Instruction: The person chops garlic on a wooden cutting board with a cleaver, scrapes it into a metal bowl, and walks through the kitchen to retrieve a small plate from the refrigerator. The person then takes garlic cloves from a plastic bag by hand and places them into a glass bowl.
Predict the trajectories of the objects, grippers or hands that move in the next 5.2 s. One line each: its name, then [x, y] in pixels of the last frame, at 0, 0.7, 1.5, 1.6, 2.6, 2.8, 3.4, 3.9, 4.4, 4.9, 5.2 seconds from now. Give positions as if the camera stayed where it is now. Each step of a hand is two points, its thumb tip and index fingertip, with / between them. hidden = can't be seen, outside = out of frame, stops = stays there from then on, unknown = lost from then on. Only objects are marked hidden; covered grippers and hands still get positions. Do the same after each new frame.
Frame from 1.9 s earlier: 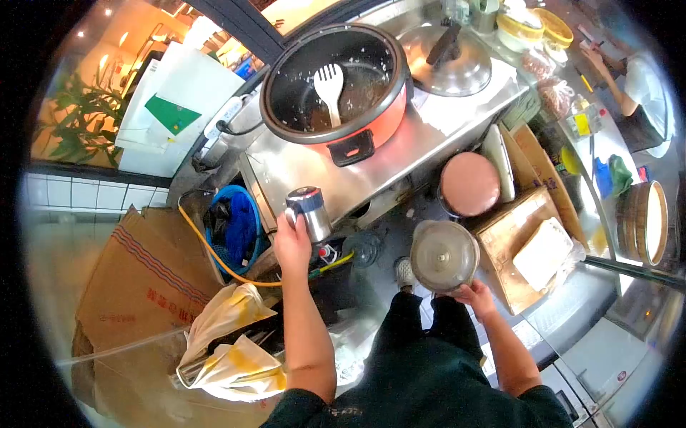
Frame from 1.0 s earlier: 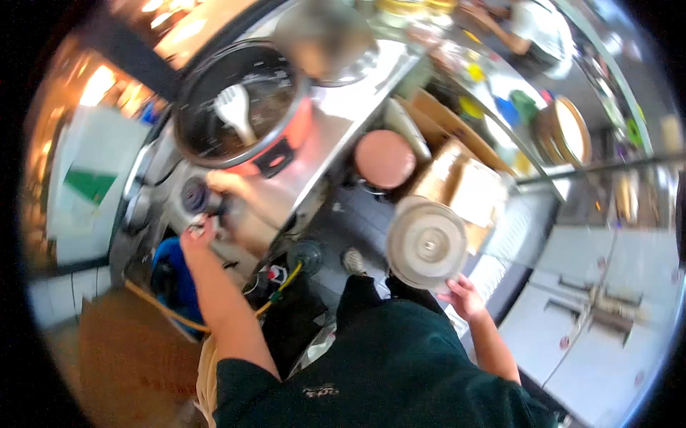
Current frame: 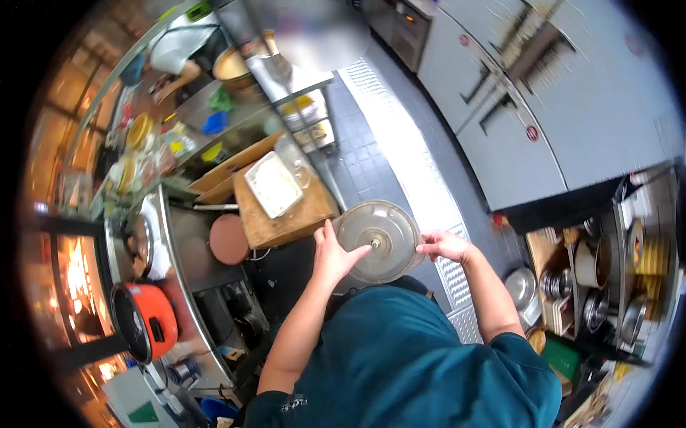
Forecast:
round translucent chopper lid: [375, 242] [479, 172] [409, 73] [408, 66] [531, 133] [562, 190] [586, 322] [576, 405] outside outside outside
clear chopper bowl with blades: [377, 247] [483, 188] [503, 114] [506, 104] [526, 257] [522, 306] [504, 391] outside outside outside outside
left hand: [366, 249]/[324, 220] [467, 162]/[455, 133] [413, 72]/[426, 81] [415, 67]/[426, 76] [530, 132]/[526, 149] [561, 189]/[554, 208] [583, 325]/[573, 337] [578, 405]/[568, 410] outside outside outside
right hand: [417, 250]/[415, 250] [488, 214]/[488, 221] [515, 140]/[516, 145] [519, 128]/[520, 133] [511, 263]/[506, 268] [510, 306]/[503, 317] [499, 384]/[499, 378] [500, 426]/[499, 420] outside outside outside

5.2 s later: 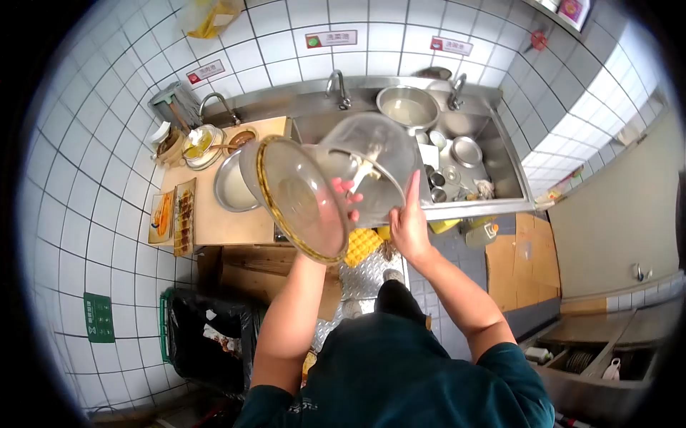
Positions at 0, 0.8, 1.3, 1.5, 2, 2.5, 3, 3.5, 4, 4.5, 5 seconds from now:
round translucent chopper lid: [301, 199] [263, 135] [231, 227] [224, 347] outside outside outside outside hidden hidden hidden
clear chopper bowl with blades: [367, 169] [330, 51] [259, 107] [181, 230] outside outside outside outside hidden hidden hidden
left hand: [313, 190]/[340, 181] [289, 86]/[308, 76] [237, 168]/[248, 138] [199, 327]/[191, 281] unknown
right hand: [396, 212]/[421, 174] [368, 88]/[374, 51] [311, 122]/[306, 83] [251, 211]/[226, 173] unknown

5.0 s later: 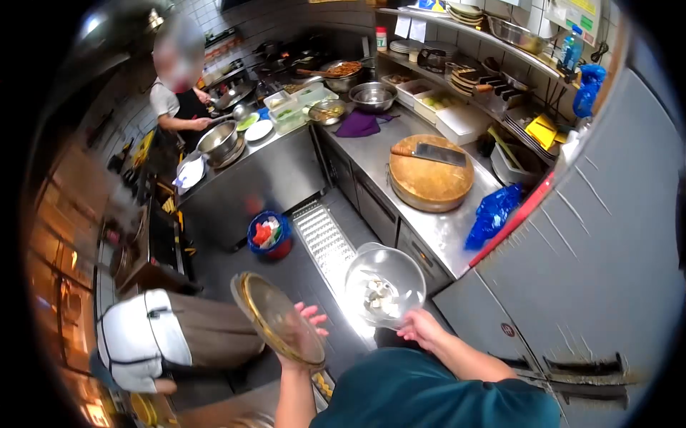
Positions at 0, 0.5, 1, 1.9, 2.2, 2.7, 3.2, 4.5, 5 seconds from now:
round translucent chopper lid: [279, 320] [249, 282] [291, 182] [401, 115] [397, 126] stops
clear chopper bowl with blades: [384, 286] [353, 162] [375, 133] stops
blue plastic bag: [493, 215] [493, 215] [493, 215] [493, 215] [500, 185] [431, 106] [361, 88] [382, 103] [381, 96]
left hand: [280, 320]/[302, 303] [251, 254]/[266, 253] [281, 149]/[284, 153] [389, 85]/[386, 87] [403, 109]/[405, 103] [400, 107]/[415, 124] [338, 73]/[336, 69] [363, 74]/[364, 71] [354, 71]/[356, 68]
right hand: [412, 317]/[407, 316] [358, 171]/[354, 173] [365, 138]/[379, 147] [499, 202]/[516, 201] [513, 164]/[515, 164] [429, 87]/[429, 81] [378, 100]/[382, 92] [410, 90]/[407, 96] [406, 83]/[406, 85]

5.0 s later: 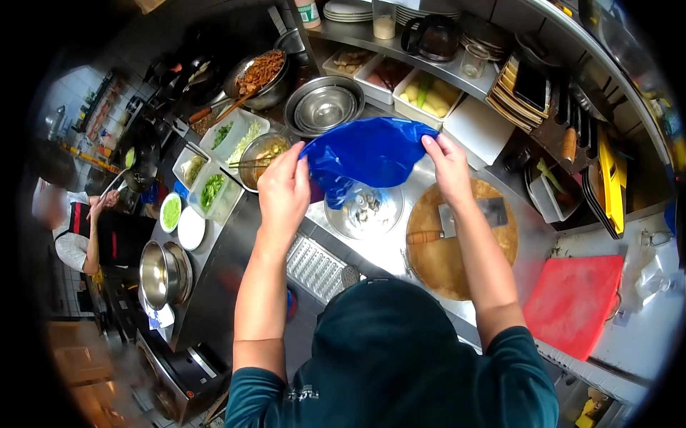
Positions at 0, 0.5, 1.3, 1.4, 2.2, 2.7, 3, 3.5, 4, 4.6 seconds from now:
blue plastic bag: [364, 156] [267, 165] [246, 323] [247, 325] [260, 304] stops
left hand: [300, 161]/[300, 146] [205, 201]/[211, 193] [236, 340]/[237, 338] [234, 339]/[236, 337] [282, 319]/[279, 315] [311, 375]/[308, 373] [319, 393]/[316, 392] [313, 392]/[310, 391] [294, 380]/[288, 377] [292, 371]/[292, 370]
right hand: [427, 143]/[423, 140] [433, 165]/[430, 159] [417, 177]/[417, 169] [409, 176]/[410, 168] [421, 247]/[428, 227] [431, 264]/[449, 245] [435, 266]/[452, 248] [437, 267]/[451, 249] [442, 272]/[452, 256] [440, 271]/[450, 256]

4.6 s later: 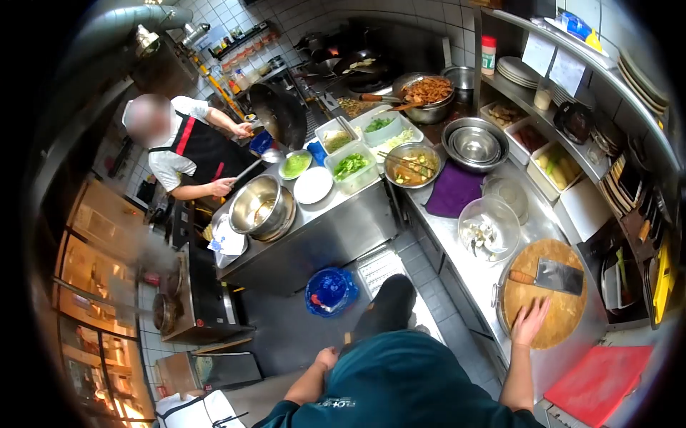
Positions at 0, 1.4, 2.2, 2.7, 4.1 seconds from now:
left hand: [338, 351]/[335, 351] [342, 267]/[344, 266] [347, 266]/[347, 265] [326, 282]/[326, 282] [331, 336]/[330, 339]
right hand: [524, 309]/[537, 298] [495, 145]/[514, 132] [463, 123]/[474, 107] [368, 191]/[370, 171] [318, 164]/[315, 166]

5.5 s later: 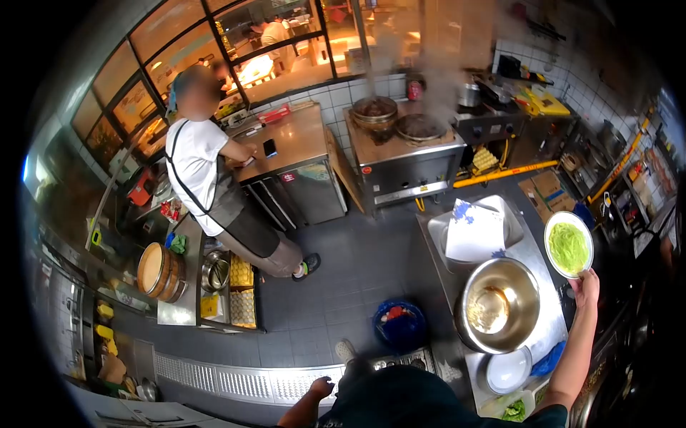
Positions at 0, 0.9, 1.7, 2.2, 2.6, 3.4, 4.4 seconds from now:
white plate of green vegetables: [568, 245] [333, 165] [293, 115] hidden hidden hidden hidden
left hand: [335, 384]/[331, 380] [267, 380]/[265, 379] [281, 345]/[279, 348] [287, 347]/[287, 351] [257, 350]/[257, 351] [256, 335]/[259, 332] [249, 392]/[247, 387]
right hand: [581, 273]/[579, 263] [354, 176]/[356, 173] [313, 113]/[312, 115] [334, 244]/[336, 243] [338, 236]/[341, 234] [350, 361]/[362, 359] [373, 387]/[380, 389]

